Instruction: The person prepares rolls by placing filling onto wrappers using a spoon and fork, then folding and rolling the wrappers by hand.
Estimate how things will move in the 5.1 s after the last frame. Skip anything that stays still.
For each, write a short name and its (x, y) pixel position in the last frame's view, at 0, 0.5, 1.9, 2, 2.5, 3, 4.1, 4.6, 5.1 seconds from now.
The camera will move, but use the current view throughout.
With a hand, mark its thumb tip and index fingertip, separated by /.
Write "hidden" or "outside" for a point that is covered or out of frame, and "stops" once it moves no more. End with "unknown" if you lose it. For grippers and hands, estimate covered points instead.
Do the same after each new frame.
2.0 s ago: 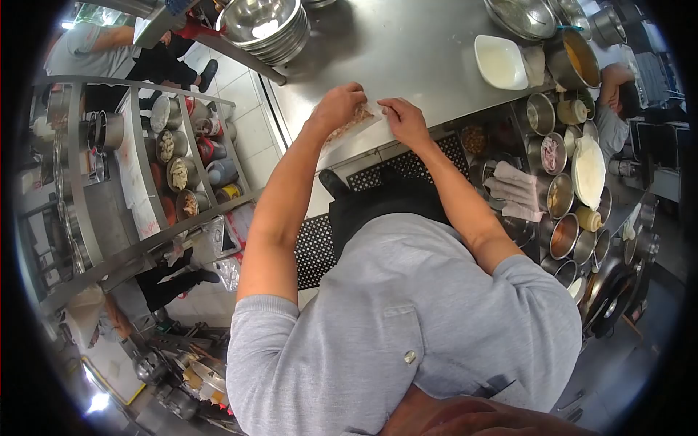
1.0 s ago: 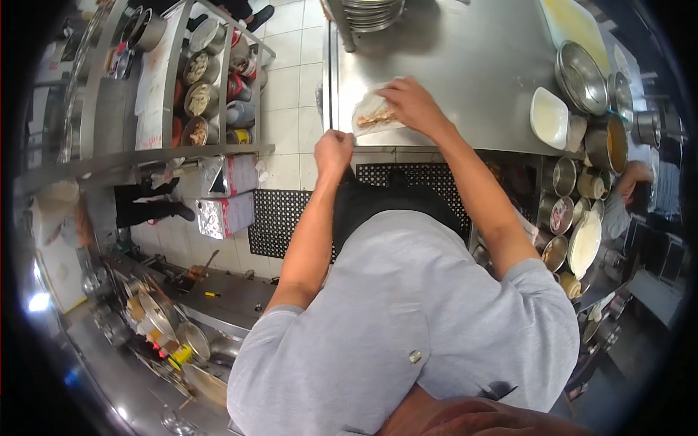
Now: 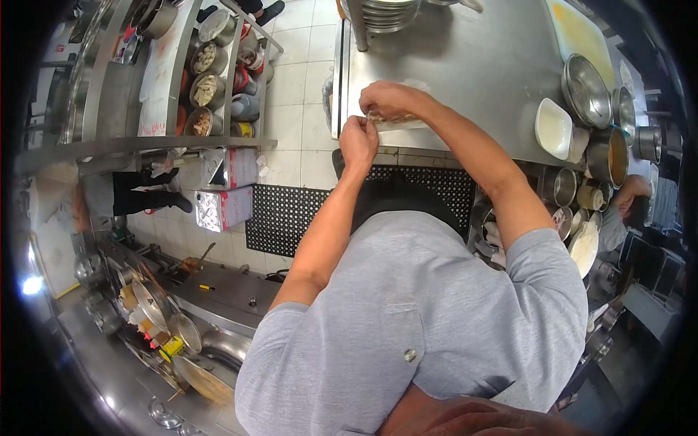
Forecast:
filled spring roll wrapper: (397, 118) (403, 116) (404, 110) (405, 109) (405, 110) (405, 110) (408, 100) (407, 102) (400, 105)
left hand: (369, 123)/(365, 125) (369, 144)/(377, 118) (361, 130)/(380, 111) (362, 128)/(382, 108) (377, 138)/(381, 129) (382, 135)/(381, 133) (392, 112)/(400, 102) (389, 113)/(397, 104) (378, 120)/(381, 105)
right hand: (375, 112)/(367, 110) (382, 109)/(376, 110) (435, 112)/(430, 103) (432, 114)/(428, 106) (439, 130)/(437, 126) (429, 129)/(428, 127) (426, 100)/(424, 98) (423, 113)/(418, 101) (420, 111)/(418, 104)

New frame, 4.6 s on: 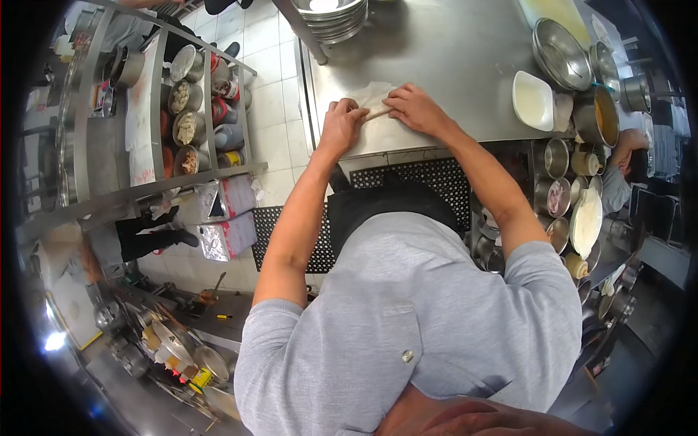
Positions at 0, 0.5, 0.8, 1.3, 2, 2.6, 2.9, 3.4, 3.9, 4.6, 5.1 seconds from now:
left hand: (359, 121)/(365, 110) (349, 130)/(349, 115) (344, 125)/(346, 116) (342, 123)/(342, 121) (347, 128)/(343, 123) (342, 116)/(341, 114) (341, 120)/(342, 116) (348, 125)/(346, 117) (363, 120)/(361, 112) (364, 117)/(361, 108) (358, 124)/(357, 113)
right hand: (392, 114)/(385, 104) (389, 113)/(386, 106) (389, 115)/(386, 107) (388, 114)/(385, 106) (386, 112)/(383, 107) (385, 106)/(385, 102) (387, 114)/(385, 106) (390, 115)/(387, 107) (383, 116)/(380, 110) (380, 105)/(380, 103) (382, 122)/(383, 116)

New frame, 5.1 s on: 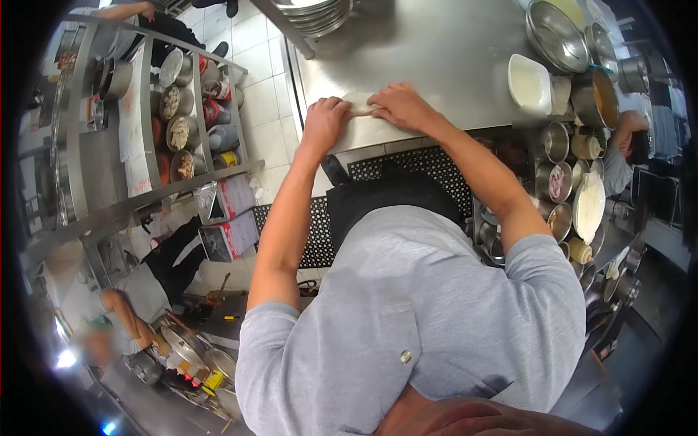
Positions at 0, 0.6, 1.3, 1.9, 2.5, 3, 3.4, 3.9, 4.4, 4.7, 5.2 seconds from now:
left hand: (350, 117)/(348, 106) (381, 136)/(384, 108) (351, 133)/(340, 109) (345, 135)/(341, 110) (350, 121)/(352, 111) (349, 112)/(347, 110) (353, 121)/(352, 112) (350, 106)/(347, 103) (356, 111)/(354, 104) (353, 101)/(352, 99) (356, 97)/(357, 92)
right hand: (375, 114)/(375, 108) (516, 90)/(529, 88) (353, 125)/(351, 104) (401, 121)/(394, 102) (385, 125)/(383, 113) (383, 115)/(381, 112) (381, 114)/(378, 106) (375, 110)/(373, 103) (372, 108)/(372, 103) (371, 109)/(369, 99) (370, 104)/(369, 93)

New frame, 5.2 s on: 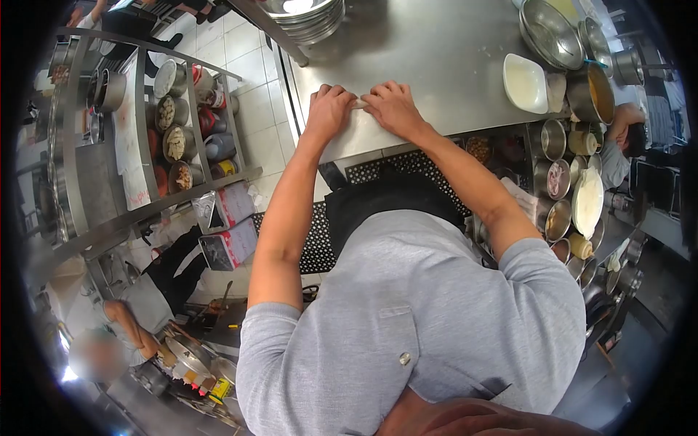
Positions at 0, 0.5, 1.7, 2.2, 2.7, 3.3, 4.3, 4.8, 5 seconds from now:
filled spring roll wrapper: (358, 104) (349, 101) (325, 192) (263, 269) (266, 292) (494, 161) (430, 177) (287, 317) (279, 295)
round white plate: hidden hidden hidden hidden hidden hidden hidden (349, 247) (294, 302)
left hand: (351, 104)/(352, 98) (348, 114)/(360, 114) (353, 164)/(325, 184) (261, 256)/(256, 255) (240, 306)/(245, 258) (505, 132)/(511, 115) (432, 160)/(405, 137) (291, 315)/(277, 295) (289, 295)/(278, 284)
right hand: (366, 111)/(364, 99) (361, 108)/(364, 106) (333, 204)/(312, 175) (305, 273)/(278, 248) (275, 322)/(285, 321) (520, 184)/(497, 207) (633, 39)/(633, 27) (383, 219)/(359, 199) (309, 283)/(295, 274)

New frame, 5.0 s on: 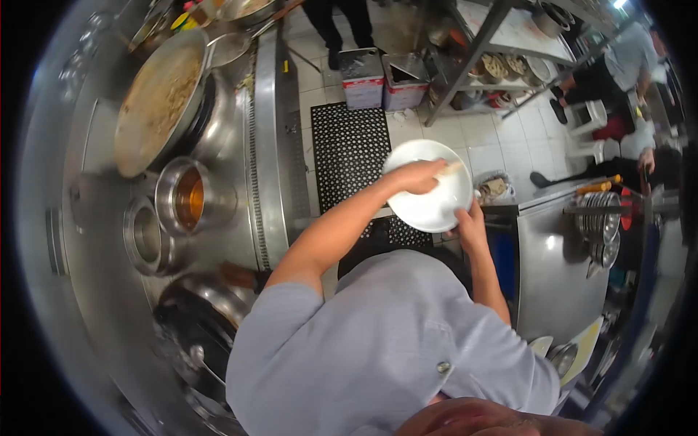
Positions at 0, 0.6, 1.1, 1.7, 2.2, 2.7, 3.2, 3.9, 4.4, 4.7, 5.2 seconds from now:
filled spring roll wrapper: (438, 172) (375, 67) (397, 55) (404, 57) stops
round white plate: (428, 186) (370, 79) (396, 58) (403, 60) stops
left hand: (434, 182)/(441, 171) (369, 80)/(372, 69) (353, 87)/(349, 92) (344, 82)/(340, 81) (416, 51)/(433, 64) (397, 158)/(393, 160) (467, 338)/(468, 332) (445, 393)/(442, 391) (435, 174)/(434, 160) (352, 131)/(351, 126) (281, 70)/(277, 76)
right hand: (457, 211)/(456, 193) (394, 92)/(397, 85) (404, 70)/(411, 70) (365, 99)/(369, 106) (422, 68)/(441, 48) (472, 331)/(472, 333) (406, 356)/(396, 358) (474, 348)/(471, 347) (460, 253)/(463, 253) (387, 86)/(388, 81) (264, 32)/(264, 35)

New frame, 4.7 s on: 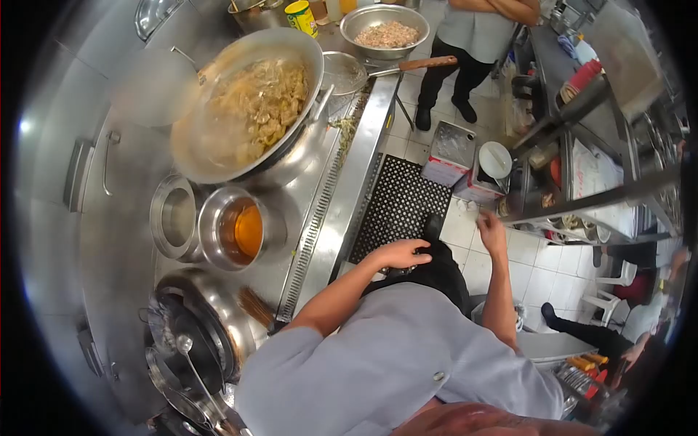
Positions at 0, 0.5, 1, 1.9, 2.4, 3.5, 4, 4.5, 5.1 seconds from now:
thin translucent wrapper sheet: hidden hidden hidden outside outside outside outside (520, 418) (501, 418)
left hand: (429, 263)/(429, 248) (391, 151)/(383, 149) (418, 123)/(417, 123) (461, 359)/(469, 352) (421, 428)/(426, 423) outside outside (538, 409)/(537, 403) (492, 409)/(506, 408)
right hand: (479, 220)/(482, 212) (391, 90)/(389, 92) (473, 95)/(472, 97) outside outside outside outside (506, 431)/(509, 429) (483, 425)/(493, 425)

